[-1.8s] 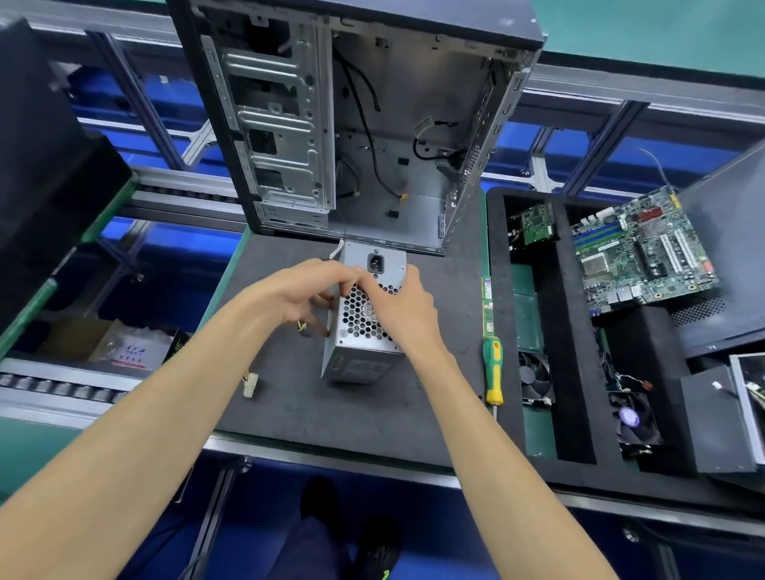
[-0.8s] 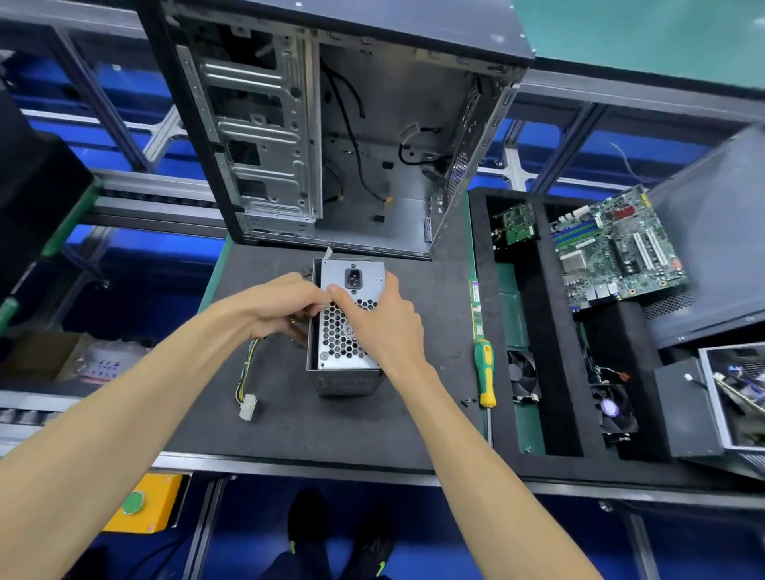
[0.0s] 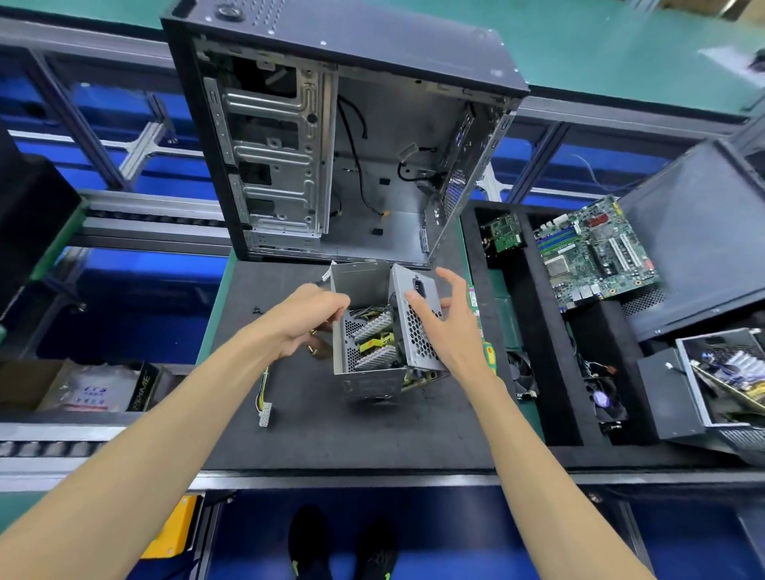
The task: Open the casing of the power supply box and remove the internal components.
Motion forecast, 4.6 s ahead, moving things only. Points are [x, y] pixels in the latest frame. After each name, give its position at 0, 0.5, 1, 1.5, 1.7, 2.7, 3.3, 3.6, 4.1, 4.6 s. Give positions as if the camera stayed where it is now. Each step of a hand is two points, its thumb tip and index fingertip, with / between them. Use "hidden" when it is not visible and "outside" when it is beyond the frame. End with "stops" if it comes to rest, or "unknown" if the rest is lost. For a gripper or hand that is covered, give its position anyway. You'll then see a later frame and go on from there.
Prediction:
power supply unit with circuit board: [397, 337] [414, 348] [391, 362] stops
U-shaped metal power supply cover: [354, 329] [355, 322] [337, 323] [313, 330] [309, 329] [379, 287] [426, 261] [409, 263] [331, 259] [360, 233]
left hand: [339, 317]/[327, 310] [329, 303]/[316, 296] [309, 278]/[303, 301] [284, 287]/[287, 312] [275, 293]/[281, 308] [326, 294]/[336, 278] [332, 265]/[358, 248] [255, 289]/[268, 278] [262, 307]/[258, 307] [278, 321]/[286, 325]
right hand: [411, 289]/[434, 270] [439, 298]/[451, 290] [426, 321]/[429, 317] [433, 322]/[420, 335] [435, 322]/[429, 347] [471, 266]/[435, 278] [489, 237]/[461, 248] [473, 231]/[443, 243] [384, 219]/[360, 236] [424, 216]/[390, 220]

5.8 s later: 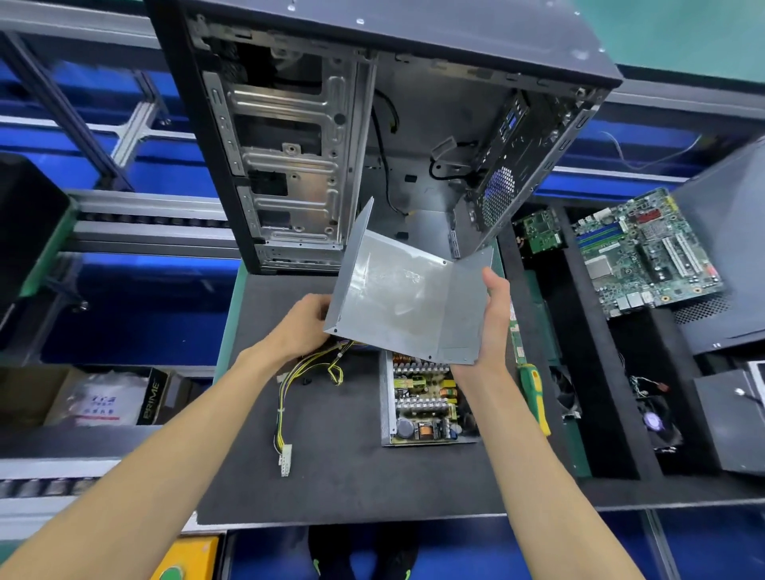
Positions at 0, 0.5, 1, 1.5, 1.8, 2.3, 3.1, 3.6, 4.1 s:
power supply unit with circuit board: [426, 402] [426, 402] [426, 402] [426, 402] [426, 402] [426, 402] [426, 402] [434, 396] [443, 398]
U-shaped metal power supply cover: [404, 295] [330, 261] [299, 282] [299, 309] [300, 315] [298, 316] [288, 314] stops
left hand: [336, 323]/[354, 322] [271, 264]/[273, 251] [258, 320]/[246, 288] [255, 306]/[245, 307] [251, 293]/[249, 314] [245, 288]/[244, 307] [374, 328]/[372, 338] [391, 367]/[380, 363] [508, 377]/[459, 354]
right hand: [478, 269]/[441, 274] [379, 265]/[394, 235] [352, 272]/[351, 237] [346, 280]/[344, 266] [350, 283]/[351, 283] [340, 272]/[357, 269] [483, 324]/[485, 313] [481, 347]/[483, 371] [548, 357]/[532, 363]

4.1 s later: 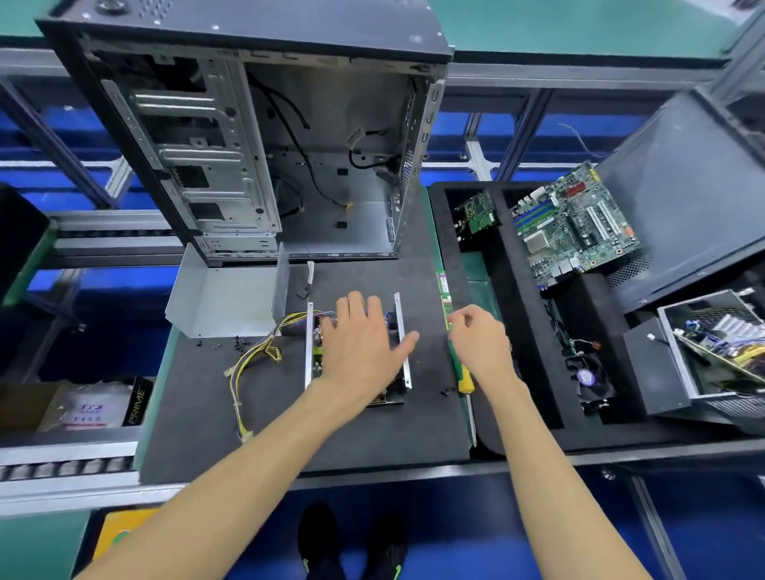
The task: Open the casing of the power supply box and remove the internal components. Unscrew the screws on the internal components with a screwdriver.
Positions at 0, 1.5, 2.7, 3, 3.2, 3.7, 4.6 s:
power supply unit with circuit board: [355, 355] [357, 361] [369, 349] [371, 348] [370, 348] [377, 353] [388, 345]
green and yellow screwdriver: [460, 366] [420, 339] [424, 305] [422, 303] [420, 297] [434, 299] [447, 283]
left hand: [412, 332]/[372, 316] [308, 353]/[305, 363] [322, 322]/[343, 329] [323, 314]/[328, 299] [320, 309]/[327, 298] [299, 331]/[291, 338] [298, 318]/[285, 331]
right hand: [460, 316]/[449, 324] [404, 319]/[431, 352] [385, 301]/[415, 323] [376, 307]/[414, 314] [376, 306]/[415, 312] [401, 306]/[429, 322] [420, 287]/[447, 305]

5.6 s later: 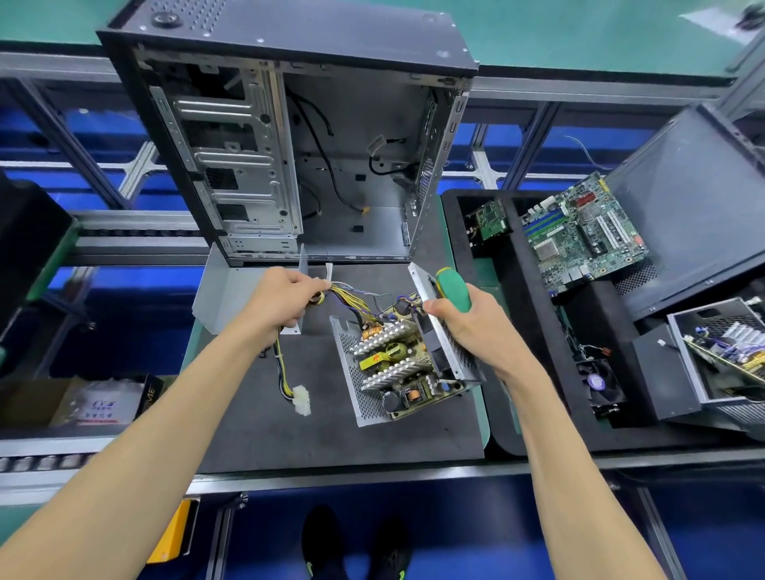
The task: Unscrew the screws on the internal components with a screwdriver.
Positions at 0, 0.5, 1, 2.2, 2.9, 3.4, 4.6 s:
power supply unit with circuit board: [402, 356] [377, 342] [358, 335] stops
green and yellow screwdriver: [453, 289] [408, 280] [378, 284] [404, 226] [386, 226] [346, 263] [361, 259]
left hand: [329, 283]/[321, 295] [326, 319]/[333, 332] [313, 336]/[324, 351] [344, 310]/[348, 307] [345, 309]/[348, 307] [344, 309]/[349, 305] [348, 308]/[346, 268]
right hand: [425, 300]/[449, 312] [367, 299]/[417, 294] [347, 295]/[389, 296] [421, 197]/[392, 218] [398, 193]/[374, 223] [331, 191]/[350, 220] [340, 210]/[357, 200]

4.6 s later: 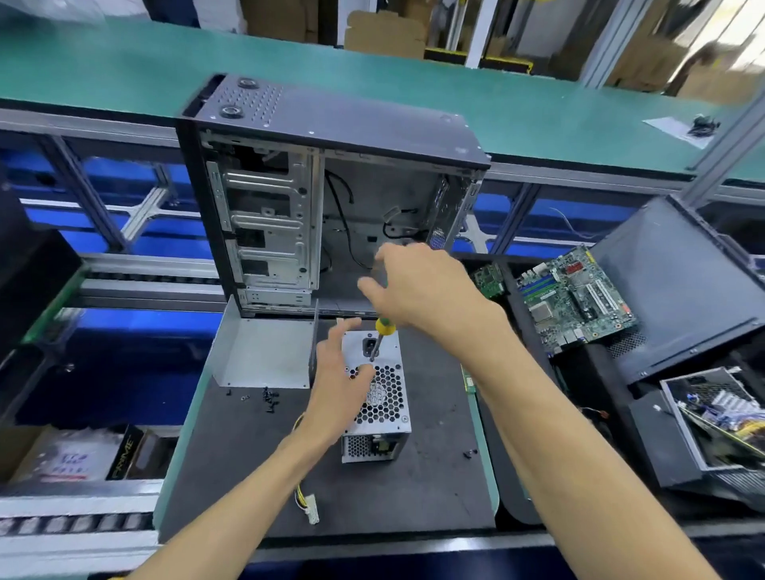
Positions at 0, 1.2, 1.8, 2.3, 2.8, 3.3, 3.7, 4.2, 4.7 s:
left hand: [365, 365]/[366, 326] [375, 363]/[379, 350] stops
right hand: [372, 276]/[384, 266] [373, 268]/[378, 259] [373, 274]/[369, 269] [360, 271]/[373, 257] [354, 292]/[349, 258] [362, 268]/[376, 258] [373, 267]/[376, 259] [351, 273]/[357, 258] [361, 264]/[361, 251]

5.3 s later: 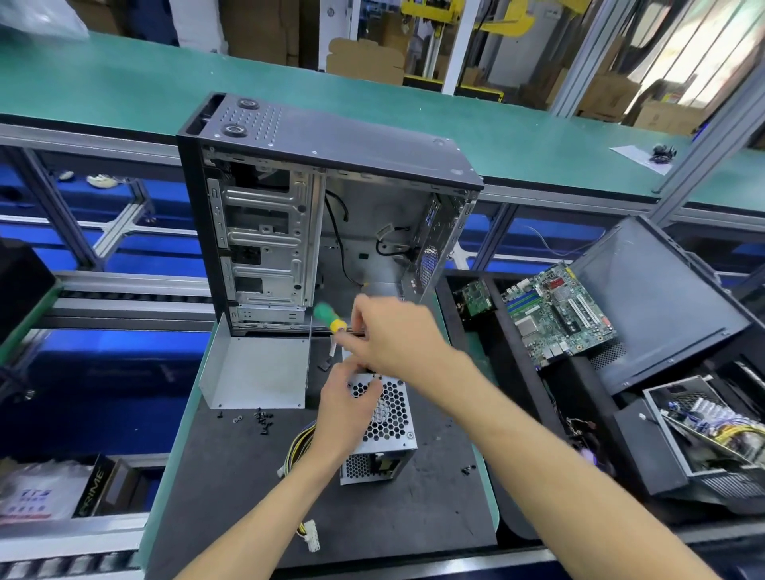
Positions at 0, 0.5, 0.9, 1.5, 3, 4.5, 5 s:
green and yellow screwdriver: [330, 318] [333, 347] [333, 347] [333, 347] [413, 278] [392, 297] [385, 305]
left hand: [379, 378]/[379, 367] [374, 380]/[373, 359] [378, 378]/[383, 371] [318, 360]/[333, 362] [376, 365]/[369, 340] [374, 353]/[358, 342] [374, 353]/[362, 345]
right hand: [341, 330]/[361, 326] [342, 353]/[358, 364] [356, 344]/[359, 355] [347, 337]/[360, 334] [401, 283]/[411, 275] [375, 274]/[379, 255] [369, 262]/[372, 259]

